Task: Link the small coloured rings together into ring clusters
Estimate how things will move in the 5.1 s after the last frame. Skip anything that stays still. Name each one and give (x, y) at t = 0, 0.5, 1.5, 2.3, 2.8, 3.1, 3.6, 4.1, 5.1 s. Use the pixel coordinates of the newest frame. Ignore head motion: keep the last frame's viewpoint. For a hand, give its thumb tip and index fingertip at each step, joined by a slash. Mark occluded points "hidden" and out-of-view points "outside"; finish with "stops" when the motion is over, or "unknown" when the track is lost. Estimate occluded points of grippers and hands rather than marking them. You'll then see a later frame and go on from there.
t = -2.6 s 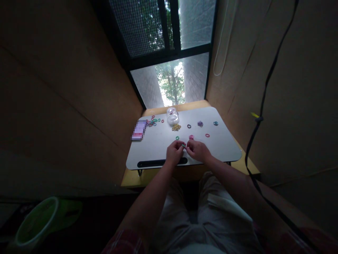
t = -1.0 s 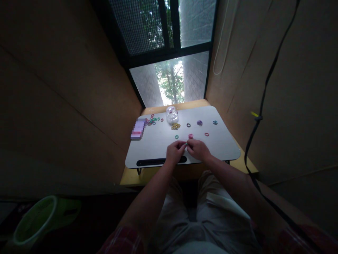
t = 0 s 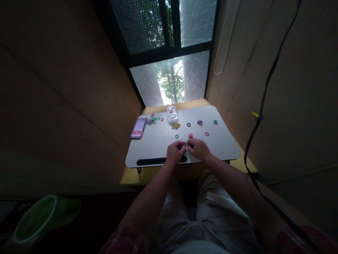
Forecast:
right hand: (189, 146)/(189, 148) (189, 145)/(188, 147) (187, 144)/(187, 144) (188, 145)/(186, 142) (189, 144)/(187, 144) (187, 144)/(187, 146) (188, 142)/(188, 145) (188, 141)/(189, 144) (188, 145)/(186, 144)

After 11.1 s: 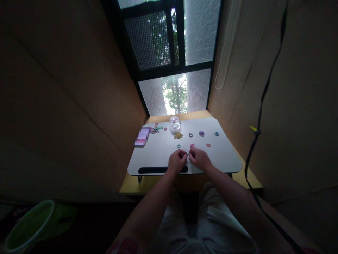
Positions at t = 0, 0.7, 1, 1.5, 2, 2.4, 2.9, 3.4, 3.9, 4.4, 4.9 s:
green ring cluster: (188, 154) (175, 145) stops
left hand: (186, 155)/(186, 155) (173, 144)/(173, 143) (173, 144)/(174, 143) (177, 146)/(177, 145) (176, 145)/(176, 145) (178, 145)/(176, 145) (179, 145)/(177, 144) (178, 145)/(177, 145) stops

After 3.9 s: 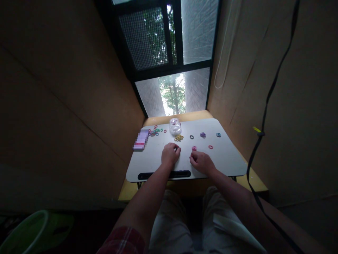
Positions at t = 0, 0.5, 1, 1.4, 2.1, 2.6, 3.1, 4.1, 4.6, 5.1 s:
purple ring cluster: hidden hidden hidden hidden hidden (158, 137) (167, 151) (186, 157) stops
left hand: (179, 149)/(178, 149) (178, 150)/(177, 147) (177, 149)/(177, 147) (164, 150)/(165, 149) (166, 142)/(161, 136) (164, 141)/(161, 136) (166, 151)/(167, 148) (184, 160)/(185, 158) stops

